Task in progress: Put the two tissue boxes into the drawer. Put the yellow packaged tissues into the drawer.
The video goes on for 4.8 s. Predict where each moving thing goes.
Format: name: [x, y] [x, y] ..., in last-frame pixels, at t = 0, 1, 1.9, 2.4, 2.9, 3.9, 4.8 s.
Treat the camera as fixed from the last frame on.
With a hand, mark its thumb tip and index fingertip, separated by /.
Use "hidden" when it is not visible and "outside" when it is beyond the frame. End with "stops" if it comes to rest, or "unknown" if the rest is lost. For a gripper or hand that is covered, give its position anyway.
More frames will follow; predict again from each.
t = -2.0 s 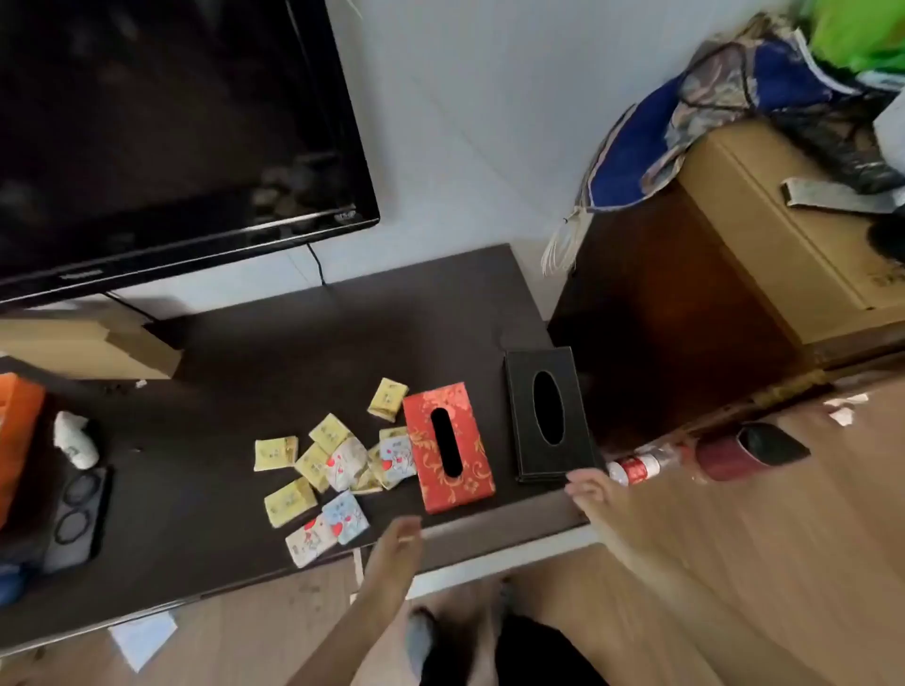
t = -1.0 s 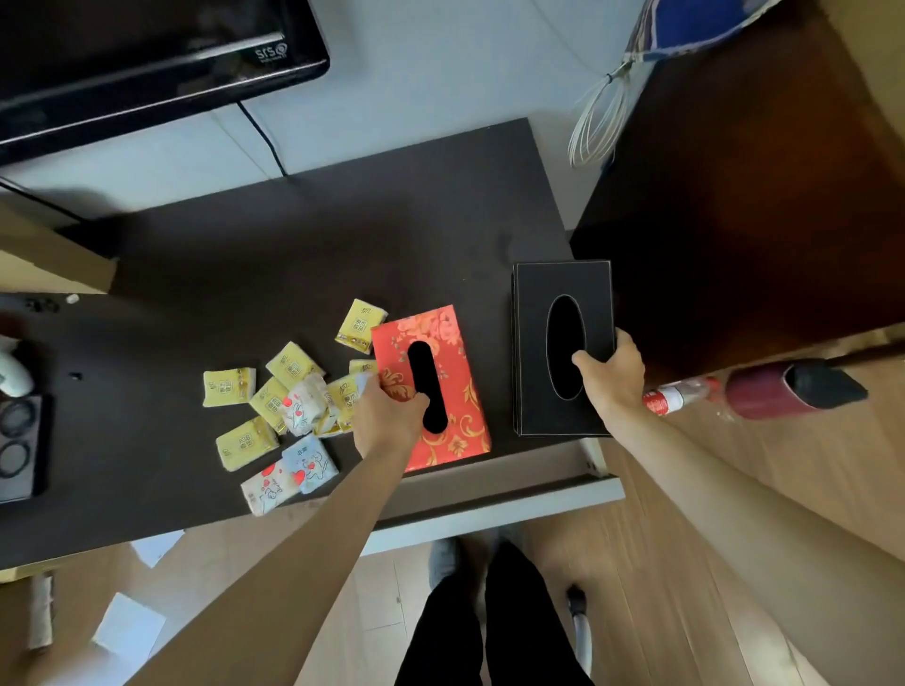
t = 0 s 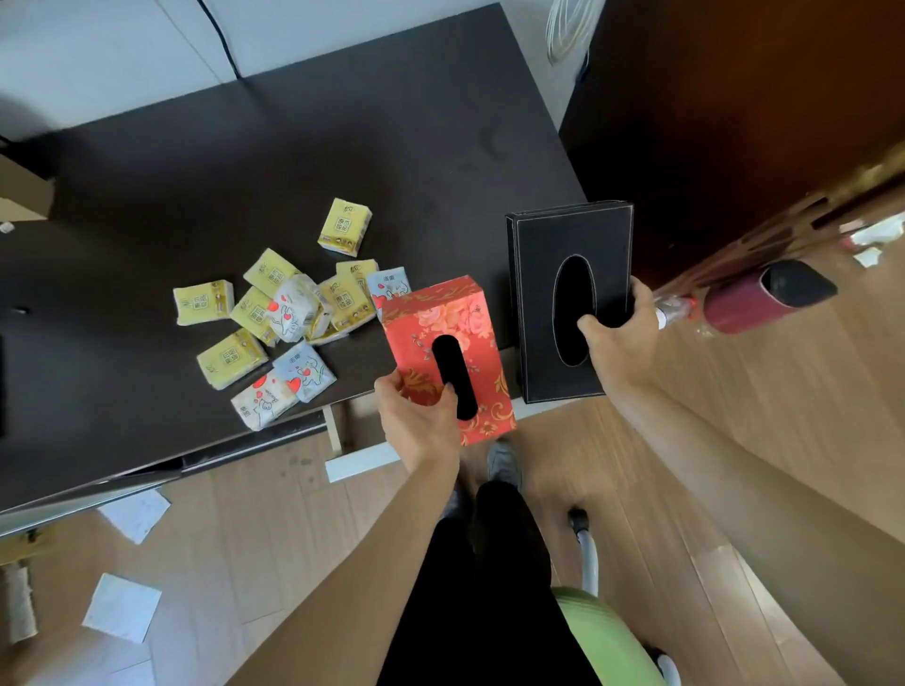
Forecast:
red floral tissue box: [450, 365] [478, 494] [470, 489] [507, 473] [517, 487] [523, 471] [523, 471]
black leather tissue box: [573, 303] [574, 444] [553, 448] [582, 438] [589, 445] [568, 360] [568, 360]
yellow tissue pack: [204, 301] [204, 301] [204, 301] [204, 301] [204, 301] [204, 297] [226, 311]
yellow tissue pack: [270, 272] [270, 272] [270, 272] [270, 272] [270, 272] [270, 272] [266, 235]
left hand: [448, 382]/[410, 378] [478, 504]/[441, 501] [460, 470]/[405, 423] [498, 450]/[459, 411] [506, 468]/[459, 420] [227, 318]/[219, 293] [234, 326]/[190, 303]
right hand: [582, 322]/[610, 280] [592, 455]/[595, 426] [550, 417]/[537, 357] [585, 406]/[565, 353] [581, 411]/[568, 359] [308, 271]/[298, 256] [254, 231]/[261, 180]

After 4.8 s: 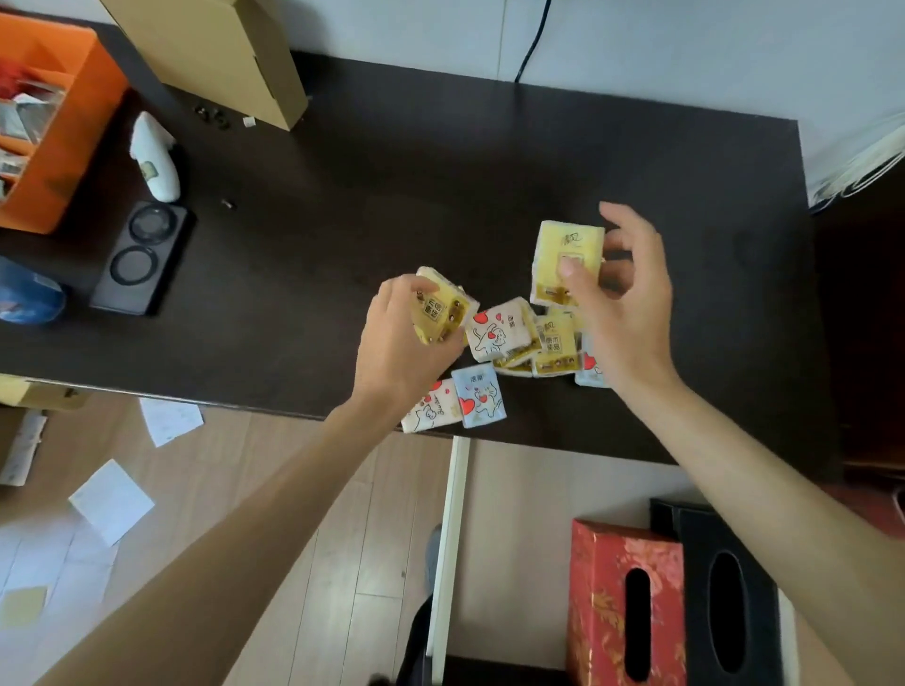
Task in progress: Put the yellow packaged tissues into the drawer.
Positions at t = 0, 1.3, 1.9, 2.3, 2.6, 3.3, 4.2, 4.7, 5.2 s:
yellow tissue pack: [443, 304] [505, 498] [511, 501] [513, 501] [512, 509] [512, 525] stops
yellow tissue pack: [567, 263] [545, 516] [546, 530] stops
yellow tissue pack: [411, 347] [411, 347] [411, 347] [411, 347] [411, 347] [395, 356] [483, 475] [514, 588] [508, 607]
yellow tissue pack: [554, 342] [554, 342] [554, 342] [554, 342] [554, 342] [559, 357] [579, 384] [565, 595] [545, 626]
left hand: [464, 330]/[435, 287] [512, 527]/[496, 476] [517, 533]/[516, 477] [519, 532]/[518, 476] [526, 528]/[529, 475] [388, 358]/[379, 349] [493, 481]/[475, 421] [509, 594]/[529, 541] [512, 614]/[523, 550]
right hand: [571, 258]/[604, 211] [554, 539]/[535, 492] [550, 535]/[539, 491] [550, 533]/[541, 490] [536, 524]/[537, 478] [543, 377]/[546, 344] [555, 400]/[597, 337] [555, 588]/[558, 532] [536, 618]/[544, 551]

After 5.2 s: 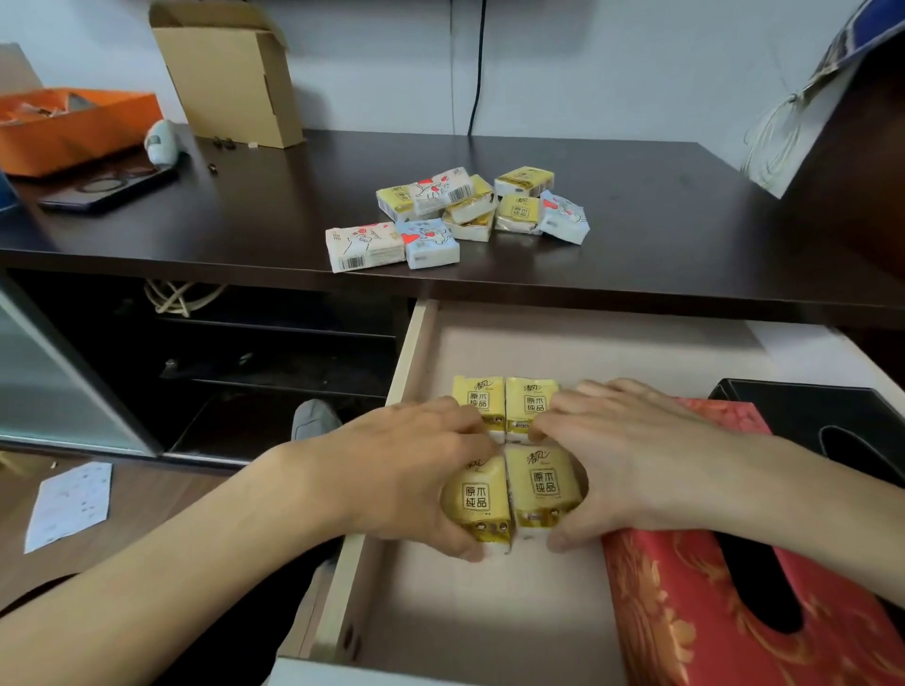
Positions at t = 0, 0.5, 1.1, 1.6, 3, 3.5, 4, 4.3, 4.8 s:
yellow tissue pack: [479, 402] [479, 402] [508, 409] [500, 412] stops
yellow tissue pack: [532, 405] [532, 405] [550, 417] stops
yellow tissue pack: [478, 499] [477, 497] [502, 485] stops
yellow tissue pack: [543, 487] [547, 487] [569, 497] stops
yellow tissue pack: [397, 201] [397, 201] [397, 201] [397, 201] [443, 188] [494, 568] [506, 609] [506, 618] [482, 614]
yellow tissue pack: [472, 199] [472, 199] [472, 199] [472, 199] [540, 209] [586, 550] [592, 618] [581, 626] [583, 632]
left hand: [493, 548]/[504, 452] [475, 505]/[469, 431] [503, 488]/[505, 426] [489, 343]/[487, 318] [433, 240]/[438, 142] [492, 638]/[540, 481] [515, 635]/[554, 550] [513, 627]/[559, 555] [493, 538]/[543, 477]
right hand: [538, 550]/[540, 457] [534, 510]/[539, 425] [552, 497]/[569, 433] [541, 300]/[534, 301] [536, 251]/[535, 179] [579, 581]/[554, 480] [574, 639]/[556, 587] [571, 634]/[566, 567] [553, 415]/[544, 395]

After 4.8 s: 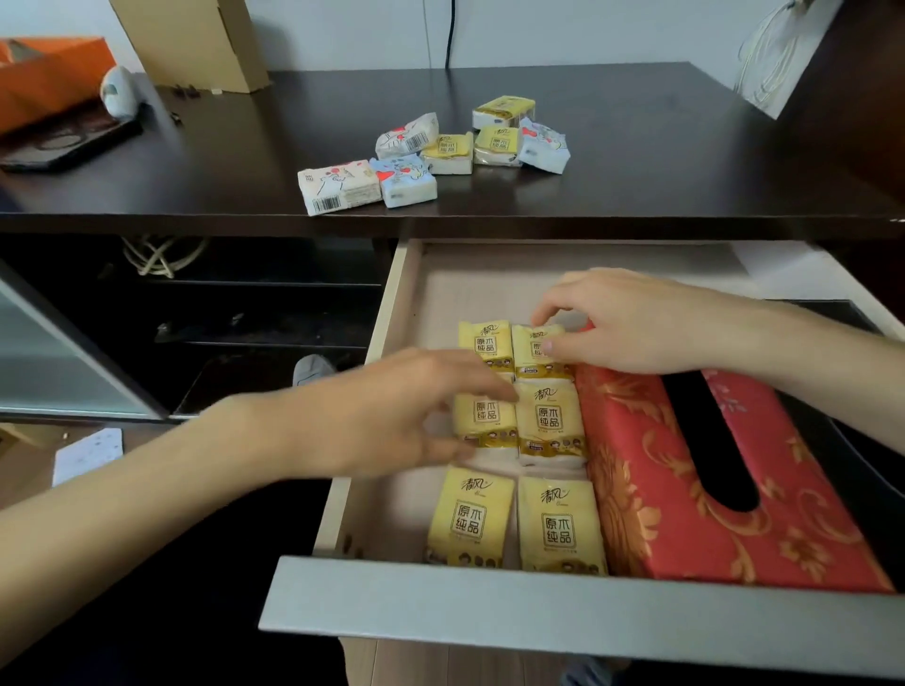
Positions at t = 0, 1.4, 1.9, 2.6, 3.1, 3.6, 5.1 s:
yellow tissue pack: [485, 344] [485, 344] [489, 362] [484, 367] [484, 367] [484, 367] hidden
yellow tissue pack: [539, 349] [543, 365] [542, 365] [543, 368] [543, 368] [543, 368] hidden
yellow tissue pack: [448, 153] [448, 153] [448, 153] [457, 145] [515, 166] [519, 169] [482, 349]
yellow tissue pack: [496, 144] [496, 144] [496, 144] [496, 144] [556, 153] [580, 142] [539, 343]
pale blue cartoon tissue pack: [543, 146] [543, 146] [543, 146] [543, 146] [600, 155] [637, 170] [637, 170]
left hand: [478, 453]/[523, 397] [474, 520]/[515, 406] [493, 357]/[488, 349] [460, 149]/[459, 132] [513, 176]/[514, 177] [517, 188]/[517, 148] [481, 383]/[510, 289]
right hand: [534, 341]/[526, 325] [527, 337]/[524, 346] [549, 333]/[519, 339] [529, 128]/[510, 113] [563, 181]/[585, 180] [574, 168]/[582, 138] [548, 382]/[527, 334]

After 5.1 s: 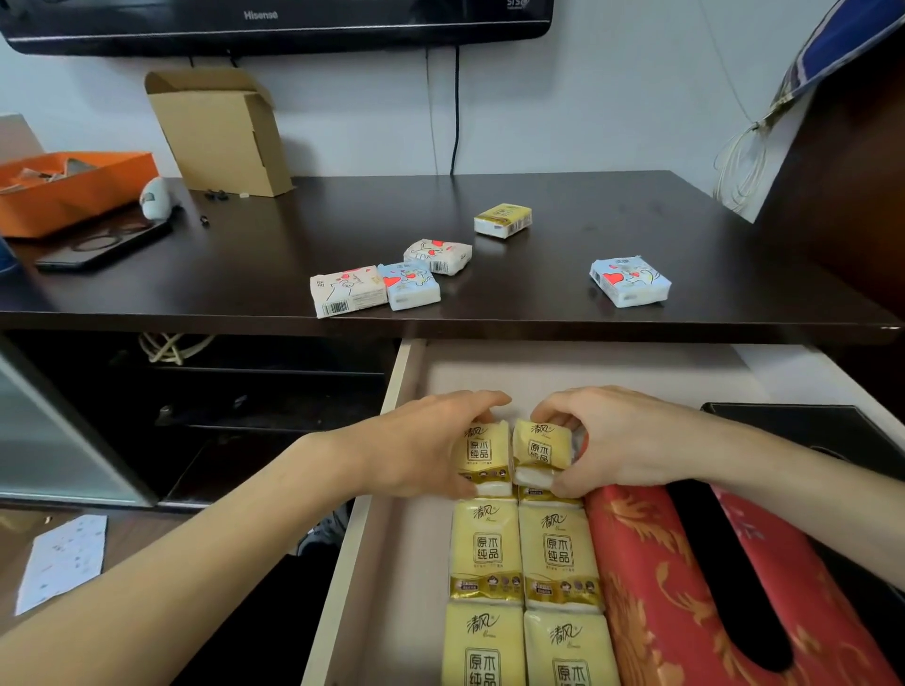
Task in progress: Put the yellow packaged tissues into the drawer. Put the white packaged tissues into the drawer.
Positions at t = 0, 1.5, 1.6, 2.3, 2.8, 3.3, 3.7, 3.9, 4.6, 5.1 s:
white cartoon tissue pack: [348, 290] [349, 284] [340, 285] [338, 270] [442, 266] [490, 310] [469, 413] [476, 511] [482, 555] [487, 542]
white cartoon tissue pack: [437, 255] [430, 254] [428, 254] [477, 271] [512, 271] [536, 292] [575, 380] [568, 490] [556, 560] [557, 552]
left hand: [483, 490]/[511, 390] [353, 323]/[344, 286] [342, 303]/[332, 291] [355, 267]/[322, 271] [454, 287]/[437, 235] [495, 336]/[500, 285] [464, 449]/[482, 380] [470, 556]/[499, 468] [489, 599]/[513, 504] [460, 350]/[457, 292]
right hand: [553, 494]/[530, 436] [461, 264]/[438, 243] [455, 273]/[436, 252] [467, 283]/[495, 282] [511, 292]/[538, 284] [532, 323]/[539, 296] [570, 419]/[571, 365] [564, 544]/[560, 462] [558, 605]/[545, 522] [624, 322]/[624, 273]

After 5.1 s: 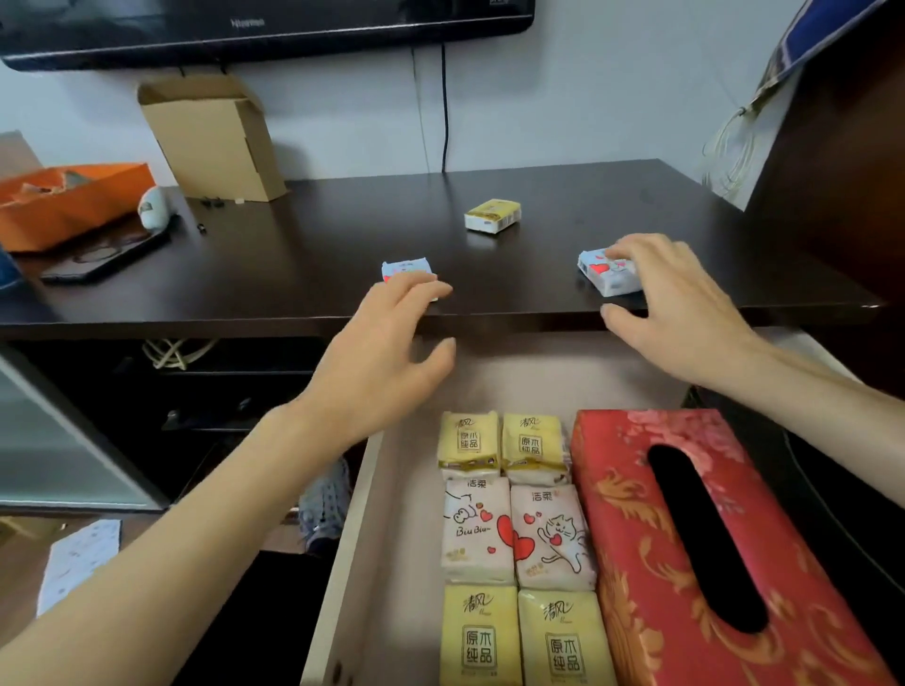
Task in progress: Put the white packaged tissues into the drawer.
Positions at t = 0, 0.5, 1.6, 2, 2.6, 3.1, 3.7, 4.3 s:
pale blue cartoon tissue pack: [407, 272] [455, 292] [482, 600] [486, 619] [474, 625] stops
pale blue cartoon tissue pack: [609, 270] [552, 276] hidden hidden [567, 637] [562, 621] stops
left hand: [451, 343]/[447, 288] [452, 302]/[446, 282] outside/[506, 551] outside/[511, 570] [477, 635]/[503, 563] [475, 430]/[463, 423] [445, 338]/[440, 347] [451, 371]/[456, 365]
right hand: [611, 311]/[610, 264] [569, 292]/[544, 275] unknown

